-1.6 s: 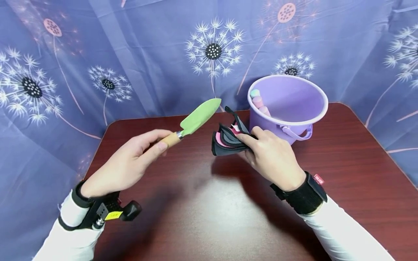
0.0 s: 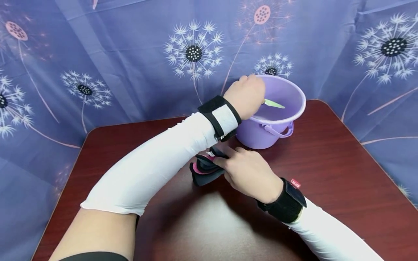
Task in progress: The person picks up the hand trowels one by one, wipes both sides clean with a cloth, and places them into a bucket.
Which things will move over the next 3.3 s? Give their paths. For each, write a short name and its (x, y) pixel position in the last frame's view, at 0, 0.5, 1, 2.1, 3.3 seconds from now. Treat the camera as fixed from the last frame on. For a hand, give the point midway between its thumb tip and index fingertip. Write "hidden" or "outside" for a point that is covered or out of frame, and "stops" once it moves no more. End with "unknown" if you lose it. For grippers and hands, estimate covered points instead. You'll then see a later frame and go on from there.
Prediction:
folded gray and pink cloth: (206, 168) (206, 172) (205, 172) (205, 164) (198, 137)
left hand: (262, 95) (264, 104) (267, 111) (229, 102) (165, 144)
right hand: (223, 164) (222, 166) (223, 167) (222, 162) (209, 135)

